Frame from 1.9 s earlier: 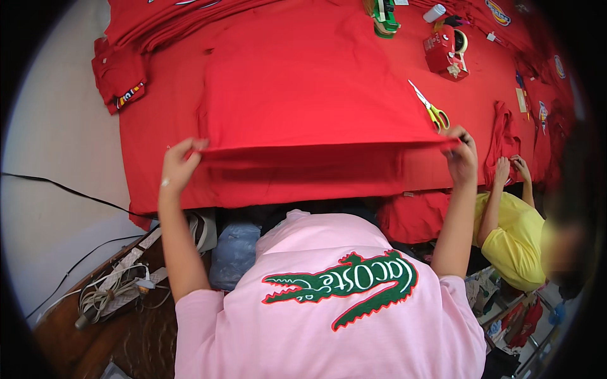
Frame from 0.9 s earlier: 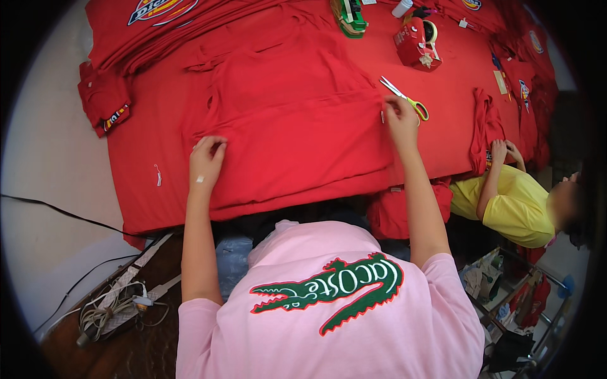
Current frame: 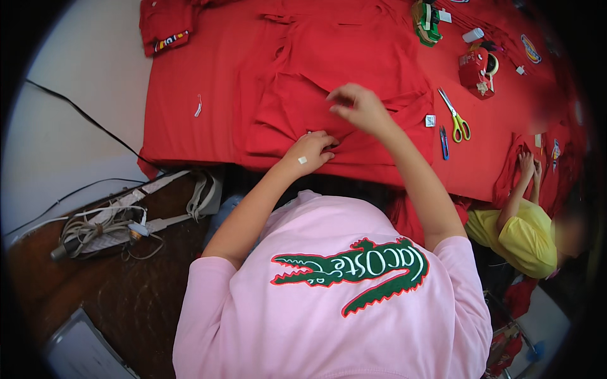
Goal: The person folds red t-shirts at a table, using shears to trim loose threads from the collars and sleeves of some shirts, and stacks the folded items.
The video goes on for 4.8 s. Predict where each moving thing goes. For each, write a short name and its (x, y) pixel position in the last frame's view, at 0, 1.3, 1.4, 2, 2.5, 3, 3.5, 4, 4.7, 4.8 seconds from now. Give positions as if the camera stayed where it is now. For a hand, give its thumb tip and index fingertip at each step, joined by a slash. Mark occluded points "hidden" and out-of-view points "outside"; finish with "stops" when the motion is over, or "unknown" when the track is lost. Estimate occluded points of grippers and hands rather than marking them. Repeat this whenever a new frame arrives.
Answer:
red sleeveless Dickies shirt: (337, 109) (352, 109) (345, 107) (339, 128) (335, 95) (283, 86) (372, 133) outside (408, 35) outside
left hand: (331, 155)/(335, 144) (335, 177)/(339, 162) (329, 193)/(334, 182) (297, 115)/(281, 93) (273, 74)/(334, 24) (308, 133)/(315, 122) (184, 96)/(192, 86) (93, 11)/(88, 23) unknown
right hand: (336, 113)/(333, 103) (391, 110)/(401, 99) (364, 104)/(374, 88) (389, 87)/(366, 53) (362, 96)/(381, 59) (441, 24)/outside (502, 175)/(503, 148) (564, 119)/(559, 99) unknown

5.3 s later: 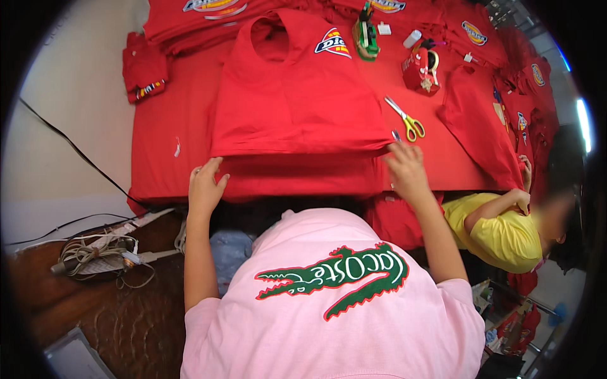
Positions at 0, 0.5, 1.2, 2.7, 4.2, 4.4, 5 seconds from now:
red sleeveless Dickies shirt: (299, 95) (294, 109) (294, 137) (291, 123) (294, 119) (295, 116) (322, 100)
left hand: (223, 176)/(216, 167) (226, 164)/(229, 154) (207, 224)/(204, 218) (277, 113)/(269, 90) (221, 161)/(214, 164) (222, 161)/(217, 162) (336, 187)/(329, 156)
right hand: (394, 168)/(389, 159) (374, 156)/(367, 141) (397, 207)/(391, 198) (305, 110)/(305, 88) (263, 182)/(246, 162) (266, 178)/(235, 158) (378, 59)/(375, 37)

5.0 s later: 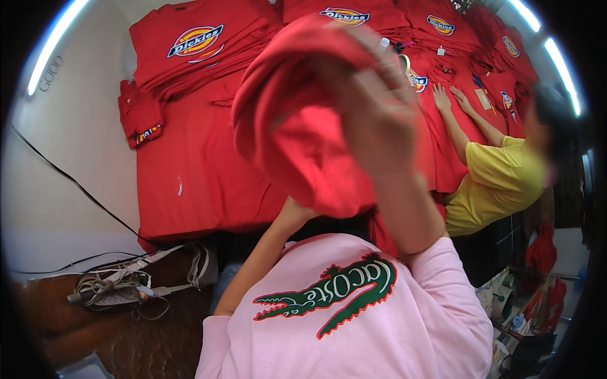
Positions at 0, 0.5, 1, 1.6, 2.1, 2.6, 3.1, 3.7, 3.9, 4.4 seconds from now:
red sleeveless Dickies shirt: (303, 123) (322, 109) (279, 107) (284, 149) (284, 149) (284, 149) (284, 149) (289, 157) (290, 164) (284, 165)
left hand: (332, 204)/(322, 176) (211, 128)/(212, 109) (216, 193)/(227, 172) (276, 182)/(276, 165) (245, 154)/(229, 137) (269, 137)/(264, 120) (283, 173)/(274, 151) (291, 228)/(291, 224) (289, 232)/(289, 231) (280, 235)/(281, 230)
right hand: (322, 77)/(316, 59) (444, 4)/(429, 1) (380, 94)/(375, 84) (305, 155)/(300, 138) (332, 137)/(339, 117) (299, 122)/(301, 104) (330, 207)/(325, 195) (334, 217)/(332, 213) (319, 221)/(317, 211) (306, 233)/(302, 220)

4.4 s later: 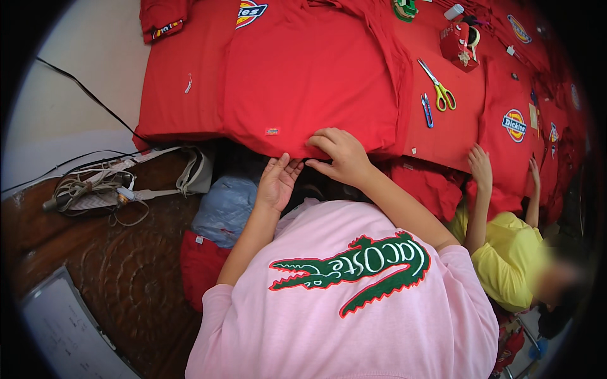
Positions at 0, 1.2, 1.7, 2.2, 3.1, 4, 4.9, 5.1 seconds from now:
red sleeveless Dickies shirt: (308, 81) outside outside outside (330, 89) (325, 86) (330, 71) (328, 72)

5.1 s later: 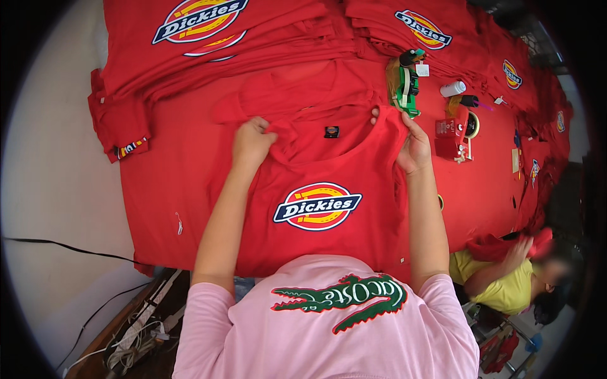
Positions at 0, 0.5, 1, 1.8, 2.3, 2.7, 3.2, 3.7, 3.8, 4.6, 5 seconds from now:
red sleeveless Dickies shirt: (321, 199) (316, 200) (336, 262) (337, 347) (352, 361) (338, 265) (326, 225) (338, 249) (342, 261) (347, 292) (335, 280)
blue thread snips: (417, 229) (417, 229) (417, 229) (417, 229) (417, 229) (417, 229) (417, 229) (417, 229) (417, 229) (417, 229) (414, 212)
left hand: (271, 132)/(267, 130) (240, 133)/(251, 146) (230, 221)/(278, 239) (256, 343)/(263, 327) (210, 360)/(255, 367) (155, 166)/(231, 153) (168, 115)/(246, 112) (328, 256)/(322, 210) (341, 279)/(341, 241) (362, 292)/(355, 268) (333, 279)/(329, 277)
right hand: (405, 114)/(385, 105) (407, 106)/(389, 100) (451, 194)/(410, 203) (414, 343)/(401, 340) (469, 310)/(446, 317) (491, 162)/(450, 158) (447, 97)/(395, 109) (385, 233)/(358, 217) (374, 296)/(339, 255) (346, 328)/(334, 294) (409, 219)/(417, 209)

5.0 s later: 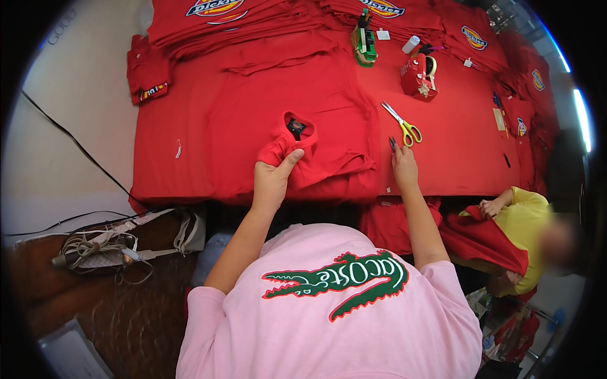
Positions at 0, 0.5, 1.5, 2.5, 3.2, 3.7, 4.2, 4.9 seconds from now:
red sleeveless Dickies shirt: (303, 156) (305, 142) (310, 136) (314, 146) (316, 148) (315, 139) (315, 141) (298, 124)
blue thread snips: (393, 145) (341, 149) (353, 126) (346, 135) (351, 133) (352, 142) (350, 140) (346, 157)
left hand: (301, 152)/(298, 153) (314, 146)/(314, 132) (321, 131)/(322, 122) (307, 123)/(314, 121) (313, 130)/(317, 126) (322, 146)/(322, 135) (317, 137)/(319, 127) (297, 114)/(299, 99)
right hand: (391, 157)/(397, 146) (332, 156)/(336, 149) (342, 134)/(342, 132) (339, 145)/(346, 131) (341, 140)/(345, 132) (344, 148)/(342, 146) (341, 150)/(346, 137) (341, 173)/(343, 155)

